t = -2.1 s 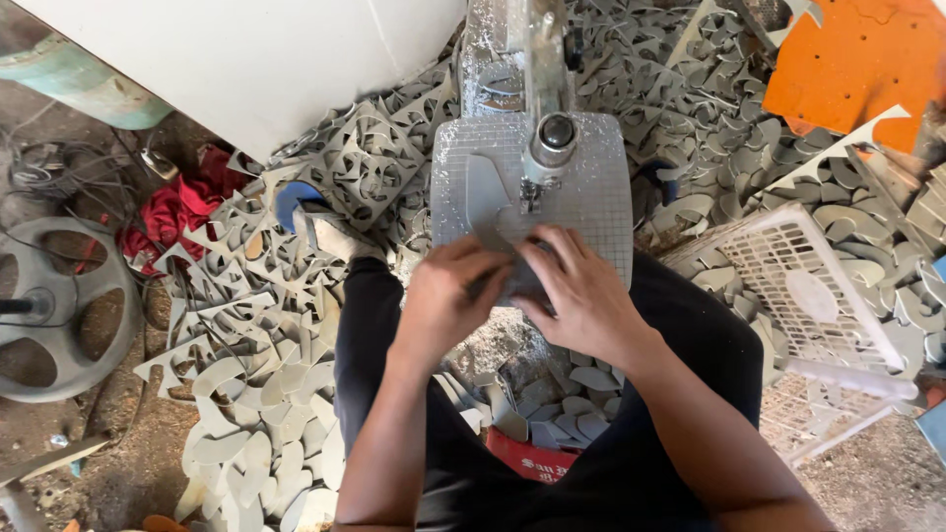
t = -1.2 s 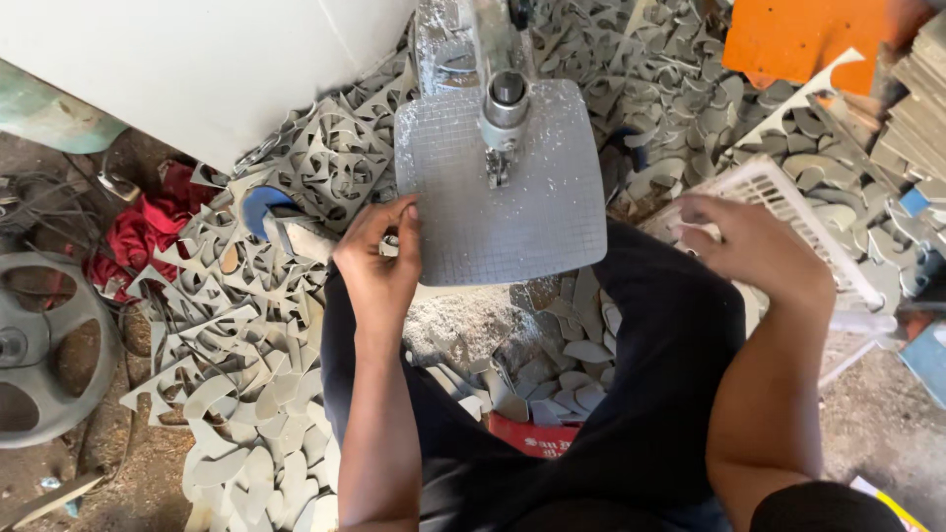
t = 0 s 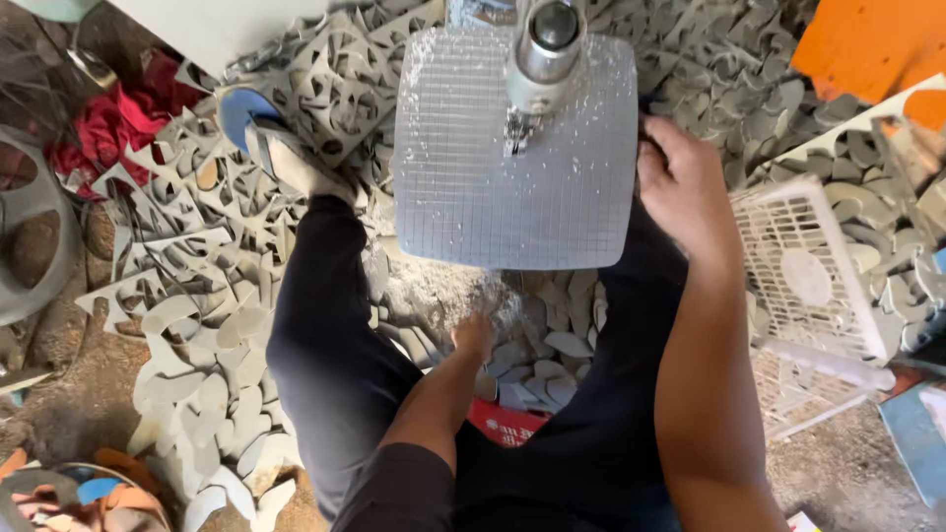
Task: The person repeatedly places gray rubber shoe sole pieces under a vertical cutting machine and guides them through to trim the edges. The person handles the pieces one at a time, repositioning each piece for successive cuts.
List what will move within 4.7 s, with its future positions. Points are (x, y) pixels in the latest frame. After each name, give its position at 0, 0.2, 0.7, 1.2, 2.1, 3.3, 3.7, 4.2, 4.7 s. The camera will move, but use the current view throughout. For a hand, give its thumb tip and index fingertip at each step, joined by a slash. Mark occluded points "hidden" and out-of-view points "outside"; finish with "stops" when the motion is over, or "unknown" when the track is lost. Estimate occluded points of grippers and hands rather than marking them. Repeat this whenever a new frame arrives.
gray rubber sole piece: hidden hidden hidden (562, 298) (545, 219) (529, 192) (528, 185) (528, 175) (526, 169)
left hand: (498, 341)/(495, 308) (485, 306)/(479, 262) (505, 311)/(490, 297) (546, 312)/(540, 309) (505, 219)/(510, 226) (495, 218)/(452, 168) (496, 214)/(459, 171) (495, 209)/(478, 173) (494, 202)/(480, 166)
right hand: (642, 143)/(631, 122) (652, 120)/(643, 98) (611, 110)/(617, 104) (622, 125)/(649, 90) (525, 247)/(534, 218) (564, 221)/(574, 156) (565, 213)/(580, 144) (556, 195)/(575, 145) (560, 191)/(577, 138)

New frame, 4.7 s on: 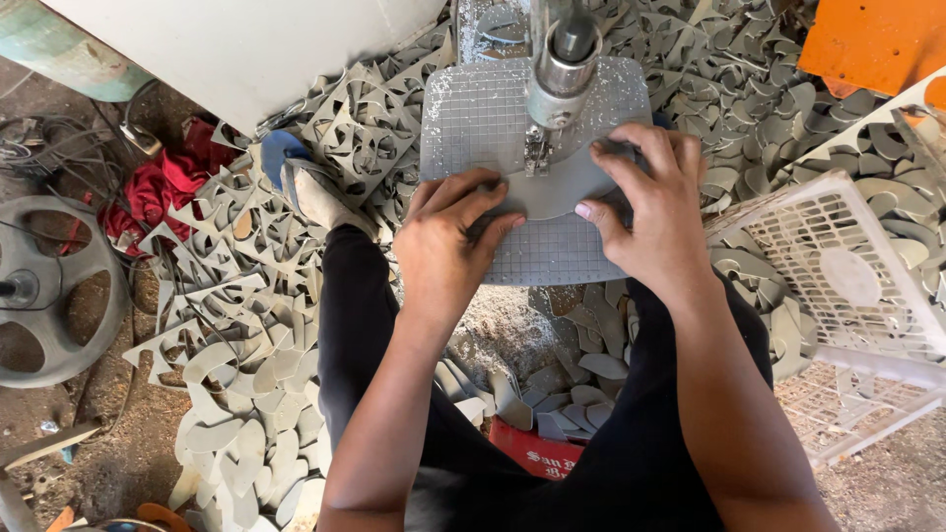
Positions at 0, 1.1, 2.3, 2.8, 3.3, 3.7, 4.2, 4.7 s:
left hand: (519, 223)/(503, 189) (511, 204)/(503, 170) (564, 211)/(490, 139) (564, 213)/(497, 118) (550, 210)/(516, 104) (541, 213)/(510, 99) (535, 194)/(506, 96) (539, 224)/(510, 148)
right hand: (582, 208)/(595, 155) (578, 209)/(602, 184) (577, 224)/(601, 167) (562, 228)/(601, 182) (548, 231)/(592, 195) (555, 248)/(592, 199) (544, 250)/(582, 205) (532, 247)/(588, 155)

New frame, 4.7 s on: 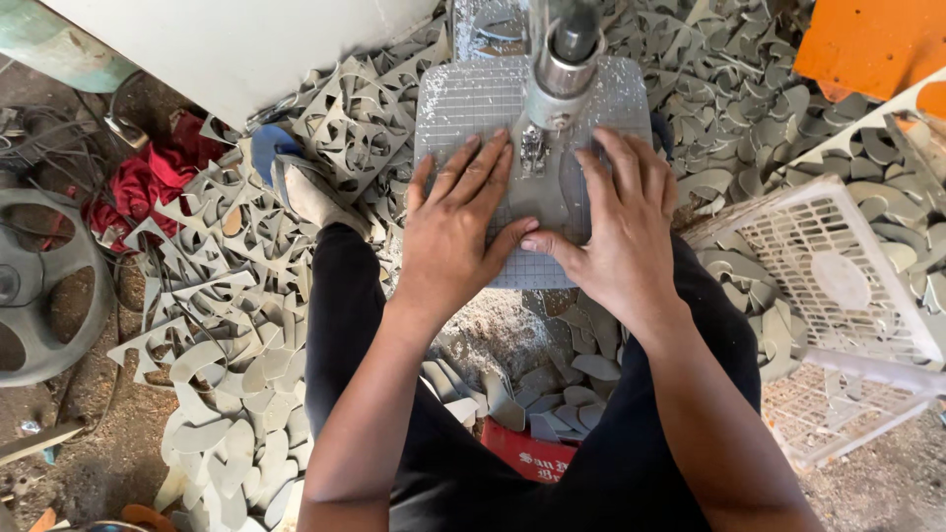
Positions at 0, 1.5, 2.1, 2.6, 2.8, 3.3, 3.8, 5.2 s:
gray rubber sole piece: (535, 197) (534, 192) (530, 185) (526, 177) (525, 176) (521, 173) (518, 162) (509, 141)
left hand: (533, 225)/(506, 148) (533, 234)/(510, 180) (533, 218)/(508, 169) (525, 208)/(511, 158) (525, 207)/(510, 157) (521, 202)/(510, 149) (519, 194)/(514, 145) (517, 173)/(518, 128)
right hand: (526, 248)/(584, 155) (528, 241)/(584, 123) (542, 214)/(584, 123) (557, 197)/(583, 127) (558, 195)/(583, 131) (560, 191)/(586, 128) (557, 192)/(589, 127) (559, 191)/(597, 125)

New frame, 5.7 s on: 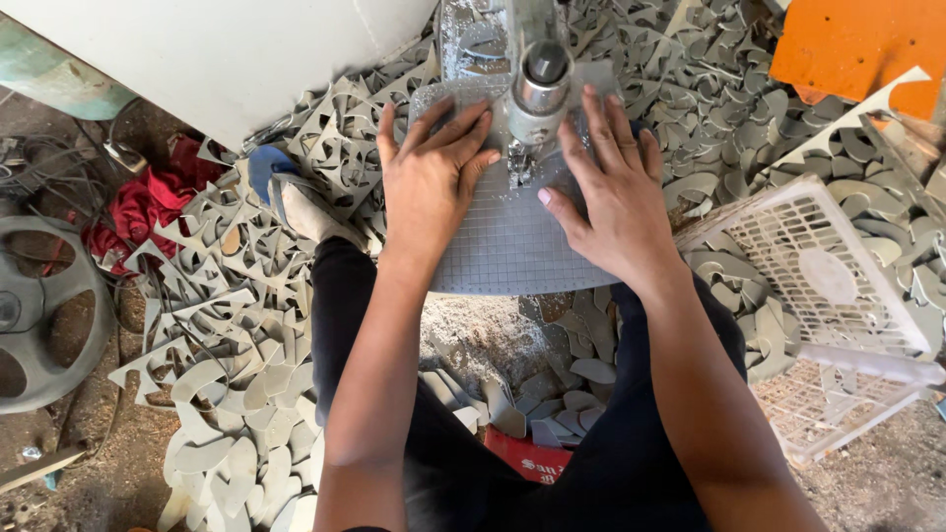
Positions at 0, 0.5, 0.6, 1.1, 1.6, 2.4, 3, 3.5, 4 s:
gray rubber sole piece: (480, 133) (457, 144) (457, 153) (468, 196) (537, 260) hidden hidden hidden hidden
gray rubber sole piece: hidden hidden hidden hidden hidden hidden hidden (531, 334) (514, 270)
left hand: (500, 160)/(487, 120) (473, 220)/(442, 195) (474, 230)/(438, 202) (491, 282)/(449, 268) (458, 293)/(453, 291) (502, 387)/(497, 357) (526, 372)/(517, 371) (475, 328)/(470, 325) (465, 227)/(467, 213)
right hand: (548, 190)/(571, 118) (644, 135)/(678, 67) (570, 215)/(572, 157) (634, 168)/(627, 159) (606, 329)/(578, 291) (564, 529)/(560, 488) (536, 359)/(513, 331) (565, 324)/(538, 285) (544, 271)/(533, 241)

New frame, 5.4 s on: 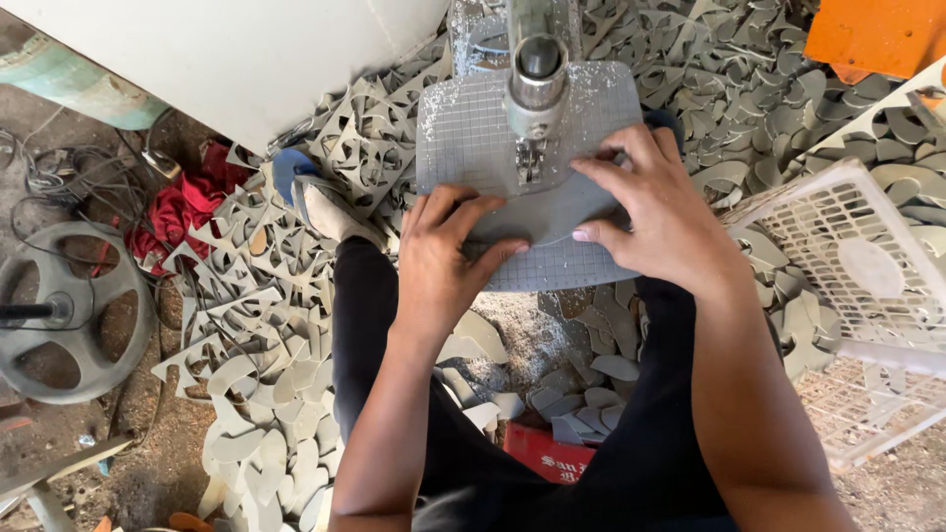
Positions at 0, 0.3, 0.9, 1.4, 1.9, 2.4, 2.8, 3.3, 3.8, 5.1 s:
gray rubber sole piece: (542, 216) (547, 211) (544, 206) (547, 201) (546, 197) (541, 194) stops
left hand: (525, 251)/(497, 201) (527, 249)/(493, 201) (528, 242)/(499, 196) (526, 236)/(501, 192) (528, 231)/(503, 186) (521, 230)/(501, 181) (515, 221)/(504, 170) (509, 212)/(483, 170) (520, 212)/(477, 163) (551, 220)/(487, 131)
right hand: (578, 241)/(575, 168) (580, 237)/(583, 166) (582, 228)/(578, 158) (582, 222)/(578, 155) (581, 216)/(579, 150) (576, 216)/(572, 156) (572, 219)/(574, 160) (564, 224)/(586, 164) (551, 222)/(593, 175) (551, 241)/(590, 195)

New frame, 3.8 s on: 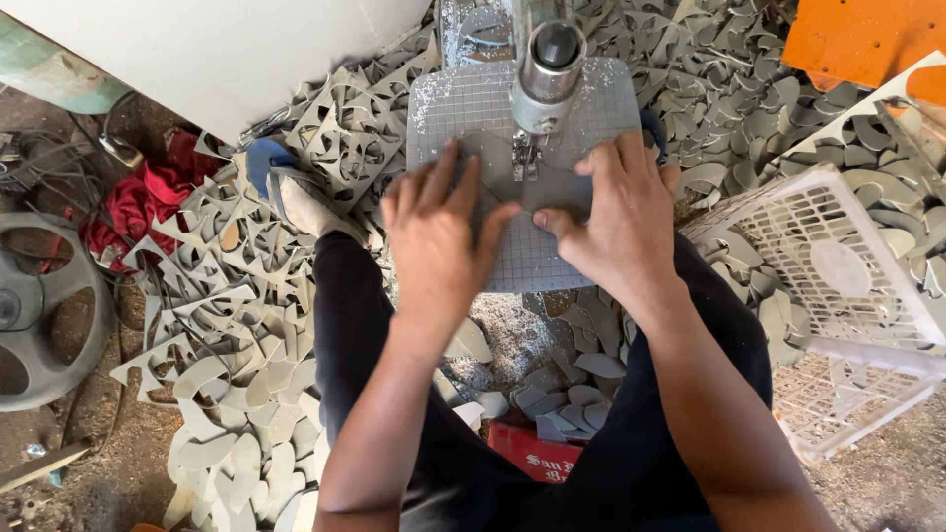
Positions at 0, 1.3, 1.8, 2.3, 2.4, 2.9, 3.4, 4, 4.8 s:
left hand: (513, 208)/(469, 157) (544, 217)/(480, 124) (532, 217)/(494, 117) (527, 209)/(499, 118) (525, 206)/(499, 118) (519, 198)/(495, 119) (513, 182)/(489, 121) (506, 208)/(504, 161) (521, 224)/(498, 161)
right hand: (542, 219)/(586, 172) (543, 238)/(584, 192) (551, 250)/(584, 200) (542, 246)/(579, 198) (541, 246)/(578, 198) (525, 246)/(571, 207) (512, 236)/(573, 155) (501, 225)/(573, 131) (529, 236)/(566, 145)

